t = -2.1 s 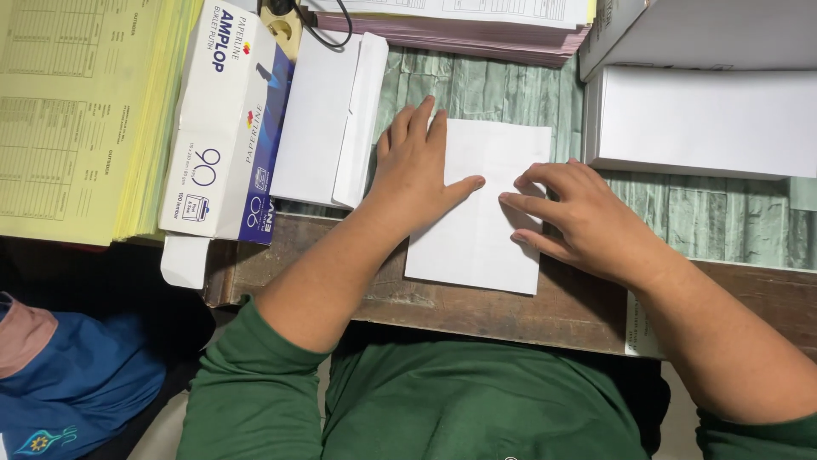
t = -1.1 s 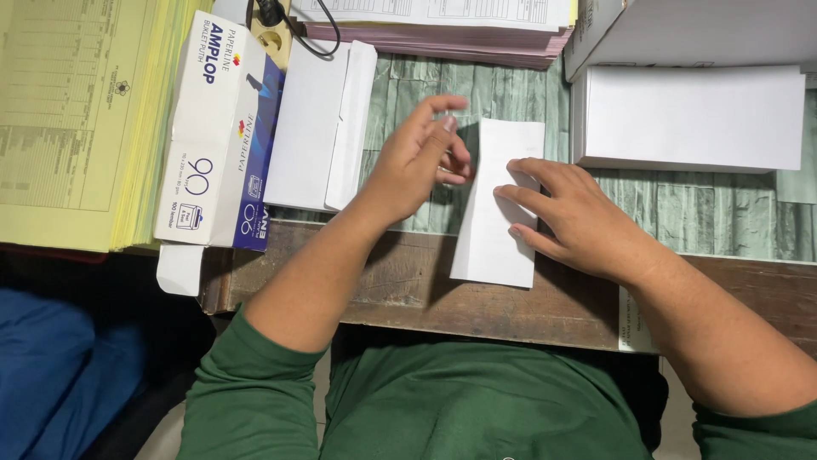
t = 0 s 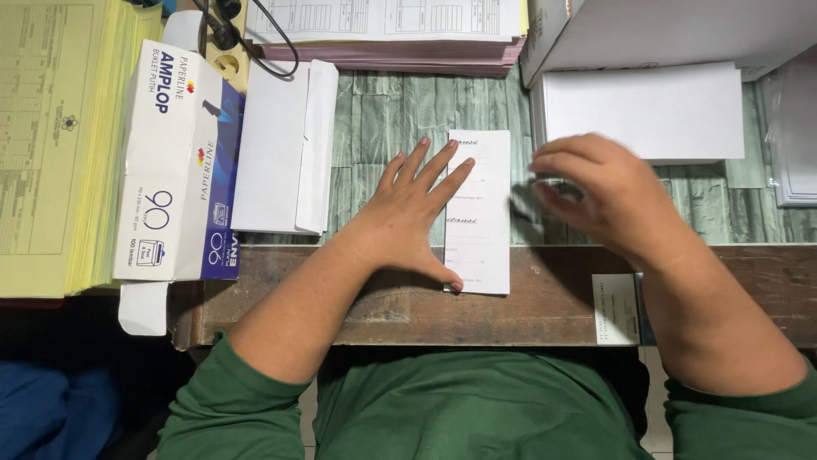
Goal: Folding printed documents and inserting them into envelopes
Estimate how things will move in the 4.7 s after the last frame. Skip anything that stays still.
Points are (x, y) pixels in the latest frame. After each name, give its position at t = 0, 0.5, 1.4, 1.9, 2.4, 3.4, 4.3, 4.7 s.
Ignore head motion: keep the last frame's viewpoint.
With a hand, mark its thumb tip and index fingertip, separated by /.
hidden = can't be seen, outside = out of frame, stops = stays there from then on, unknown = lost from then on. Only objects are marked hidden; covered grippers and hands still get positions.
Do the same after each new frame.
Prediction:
folded white printed document: (479, 212) (484, 213) (463, 275) stops
white envelope: (642, 112) (641, 102) (540, 130) (519, 155) (476, 157) (424, 146) (475, 144) (484, 146)
left hand: (461, 295)/(469, 161) (476, 280)/(484, 159) (478, 222)/(485, 146) (433, 197)/(451, 128) (395, 126)/(397, 132) (484, 210)/(374, 102) (493, 231)/(395, 88) (487, 215)/(372, 100)
right hand: (542, 196)/(534, 171) (647, 142)/(637, 128) (567, 161)/(586, 141) (579, 156)/(599, 107) (591, 152)/(599, 119) (490, 232)/(492, 202) (499, 236)/(498, 212) (513, 218)/(541, 201)

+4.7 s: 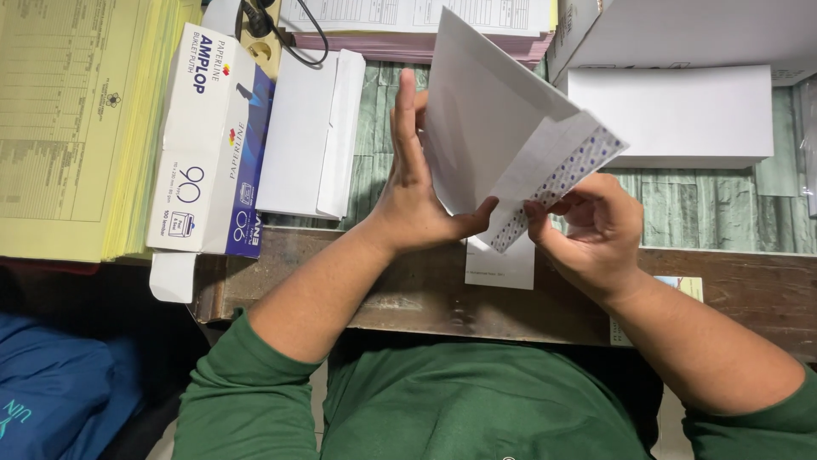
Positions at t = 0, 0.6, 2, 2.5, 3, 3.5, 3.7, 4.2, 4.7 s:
folded white printed document: (500, 259) (500, 259) (538, 240) (565, 238) (522, 166) (493, 194) (499, 208) (521, 171) (543, 150)
white envelope: (504, 134) (505, 142) (443, 105) (442, 102) (433, 106) (449, 100) (459, 101) (471, 111) (478, 116)
left hand: (503, 206)/(397, 85) (488, 179)/(414, 63) (446, 144)/(368, 45) (446, 143)/(359, 43) (448, 139)/(351, 50) (462, 150)/(372, 52) (467, 152)/(382, 54) (475, 159)/(395, 59) (482, 166)/(405, 66)
right hand: (530, 211)/(558, 194) (499, 222)/(496, 178) (541, 261)/(493, 234) (587, 239)/(580, 202) (565, 214)/(567, 132) (545, 214)/(528, 149) (564, 187)/(551, 139) (575, 177)/(582, 109) (576, 156)/(582, 123)

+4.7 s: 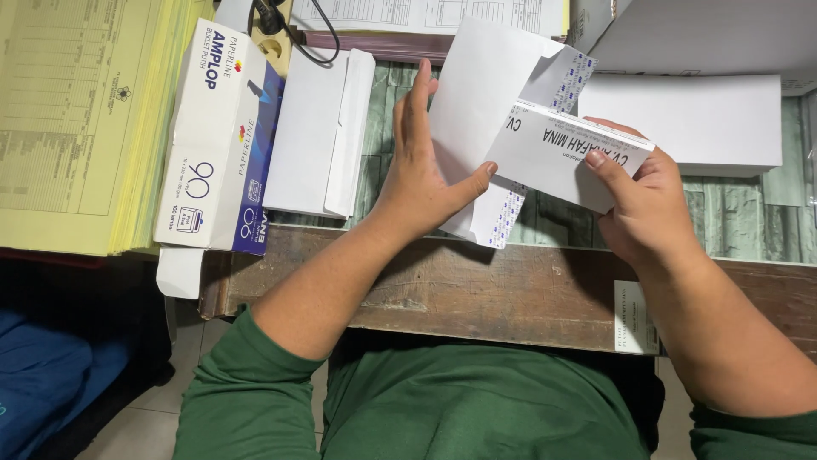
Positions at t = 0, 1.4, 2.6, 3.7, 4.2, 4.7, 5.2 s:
folded white printed document: (562, 153) (574, 153) (579, 153) (563, 143) hidden hidden hidden
white envelope: (492, 118) (488, 116) (504, 115) (538, 130) (537, 146) (538, 156) (534, 170)
left hand: (494, 168)/(420, 66) (497, 165)/(415, 67) (517, 191)/(432, 75) (529, 217)/(453, 87) (480, 155)/(483, 109) (492, 171)/(495, 118) (507, 195)/(505, 125)
right hand: (588, 160)/(594, 128) (584, 161)/(624, 118) (578, 170)/(620, 117) (572, 172)/(596, 130) (571, 173)/(585, 133) (558, 183)/(557, 149) (552, 197)/(546, 153)

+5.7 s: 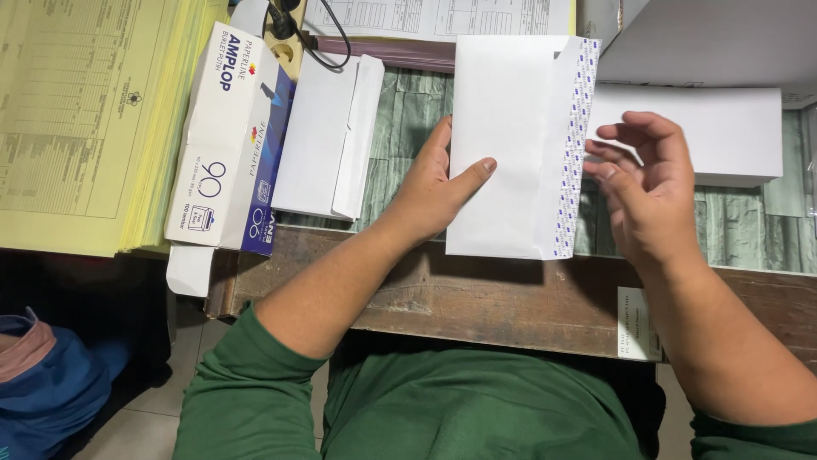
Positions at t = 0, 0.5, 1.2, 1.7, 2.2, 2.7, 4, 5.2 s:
white envelope: (517, 147) (507, 155) (505, 190) (513, 168) (338, 162) (322, 136) stops
white envelope: (702, 130) (702, 130) (702, 130) (702, 130) (702, 130) (702, 130) (702, 130) (673, 118)
left hand: (492, 160)/(485, 122) (497, 169)/(489, 127) (480, 150)/(501, 148) (488, 284)/(510, 287) (469, 323)/(493, 313) (473, 313)/(497, 305) (474, 306)/(496, 303) (496, 205)/(500, 192)
right hand: (601, 167)/(628, 124) (571, 195)/(546, 172) (571, 202)/(535, 186) (503, 161)/(501, 123) (372, 175)/(342, 162) (357, 151)/(327, 132) (361, 167)/(343, 109) (670, 147)/(660, 139)

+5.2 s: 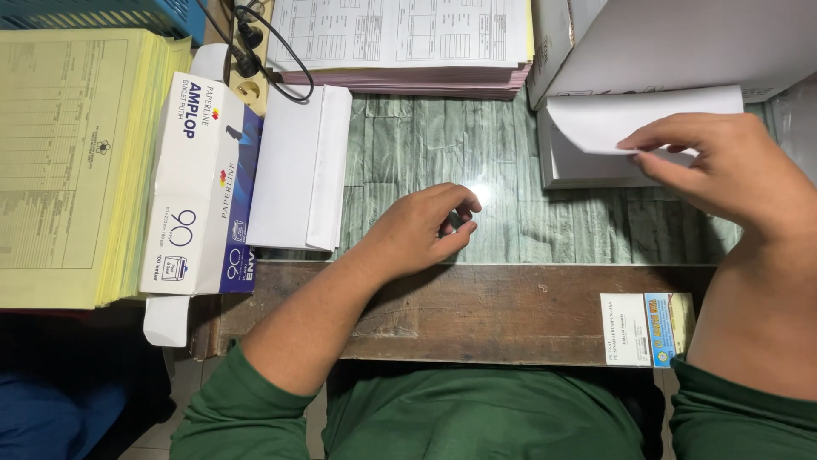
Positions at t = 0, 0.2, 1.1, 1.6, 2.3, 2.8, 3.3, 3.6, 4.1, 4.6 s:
white envelope: (645, 120) (640, 110) (518, 213) (487, 191) (482, 196) (480, 207) (492, 208) (543, 150) (645, 143) (655, 146)
left hand: (472, 227)/(476, 213) (475, 226)/(480, 206) (450, 214)/(463, 194) (424, 155)/(429, 140) (441, 179)/(430, 133) (429, 156)/(421, 151) (424, 156)/(409, 124) (432, 171)/(414, 127) (441, 185)/(442, 161) (450, 205)/(458, 191)
right hand: (639, 156)/(629, 147) (690, 116)/(689, 99) (604, 170)/(597, 114) (547, 212)/(532, 147) (535, 199)/(526, 160) (540, 193)/(532, 184) (550, 208)/(535, 169) (613, 157)/(620, 122) (723, 103)/(728, 91) (520, 102)/(508, 84)

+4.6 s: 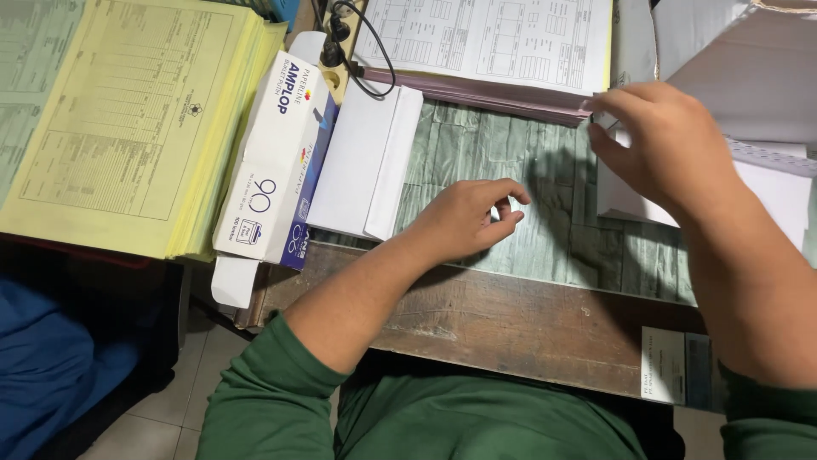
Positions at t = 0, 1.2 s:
left hand: (518, 217)/(527, 205) (510, 200)/(514, 199)
right hand: (600, 130)/(592, 112) (564, 65)/(555, 64)

